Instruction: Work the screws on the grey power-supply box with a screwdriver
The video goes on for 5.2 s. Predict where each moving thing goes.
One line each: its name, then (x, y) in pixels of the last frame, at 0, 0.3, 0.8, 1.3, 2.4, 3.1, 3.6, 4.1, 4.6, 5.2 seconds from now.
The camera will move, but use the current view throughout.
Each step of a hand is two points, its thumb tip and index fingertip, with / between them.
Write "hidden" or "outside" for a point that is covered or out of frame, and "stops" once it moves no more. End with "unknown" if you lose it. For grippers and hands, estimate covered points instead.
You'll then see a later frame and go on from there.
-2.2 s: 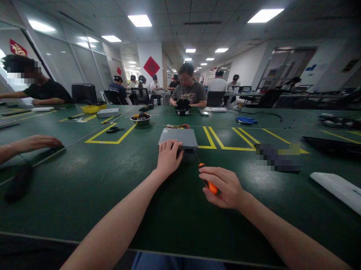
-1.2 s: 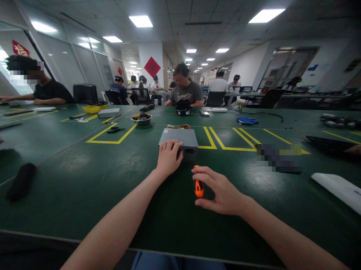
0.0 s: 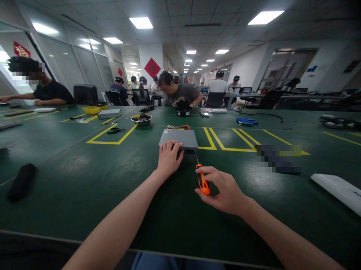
orange and black screwdriver: (201, 175) (196, 174) (199, 175) (197, 176) (195, 176) (197, 176) (195, 176) (198, 177) (190, 175) (194, 169)
right hand: (199, 192)/(201, 183) (196, 197)/(193, 185) (194, 196)/(196, 185) (193, 198)/(197, 186) (193, 202)/(186, 183) (193, 199)/(196, 185) (193, 200)/(192, 183) (196, 198)/(195, 186) (191, 197)/(188, 184) (195, 185)/(187, 175)

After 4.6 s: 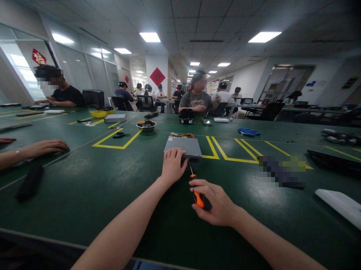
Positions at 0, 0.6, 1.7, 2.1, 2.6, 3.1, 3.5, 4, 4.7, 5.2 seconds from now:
orange and black screwdriver: (195, 184) (199, 179) (192, 183) (193, 182) (192, 185) (194, 184) (194, 185) stops
right hand: (196, 206)/(193, 193) (201, 195)/(193, 184) (193, 206)/(187, 190) (193, 205)/(191, 191) (193, 209)/(186, 193) (195, 207)/(187, 193) (194, 210)/(189, 195) (193, 209)/(186, 194) (191, 213)/(193, 194) (192, 212)/(190, 194)

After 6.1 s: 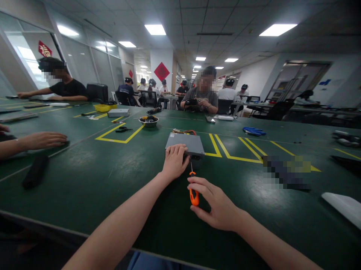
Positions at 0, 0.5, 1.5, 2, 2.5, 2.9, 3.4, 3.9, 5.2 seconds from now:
orange and black screwdriver: (193, 182) (194, 182) (197, 181) (197, 182) (197, 181) (200, 181) (215, 179) (213, 178) (202, 182)
right hand: (193, 208)/(189, 189) (194, 206)/(188, 189) (198, 197)/(189, 185) (196, 195)/(192, 187) (194, 202)/(194, 187) (197, 194)/(197, 184) (214, 187)/(210, 182) (211, 185)/(208, 182) (199, 206)/(194, 192)

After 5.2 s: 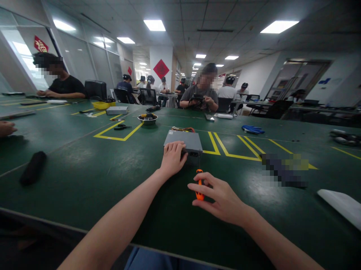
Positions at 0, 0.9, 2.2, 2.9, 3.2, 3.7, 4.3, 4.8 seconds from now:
orange and black screwdriver: (200, 178) (203, 180) (209, 176) (200, 179) stops
right hand: (196, 202)/(192, 189) (203, 206)/(199, 194) (206, 194)/(211, 184) (199, 200)/(193, 184) (197, 202)/(200, 189) (199, 201)/(195, 187) (201, 203)/(192, 188) (199, 204)/(192, 189)

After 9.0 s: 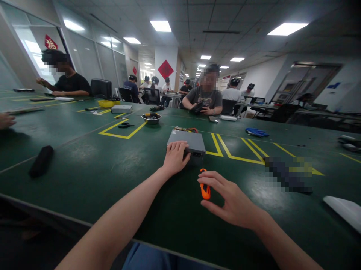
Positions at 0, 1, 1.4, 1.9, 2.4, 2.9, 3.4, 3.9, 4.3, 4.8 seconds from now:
right hand: (205, 202)/(199, 184) (203, 203)/(201, 191) (203, 204)/(202, 191) (202, 206)/(203, 192) (203, 205)/(199, 189) (202, 205)/(195, 187) (204, 201)/(198, 189) (203, 202)/(198, 189) (203, 201)/(197, 187) (198, 203)/(191, 188)

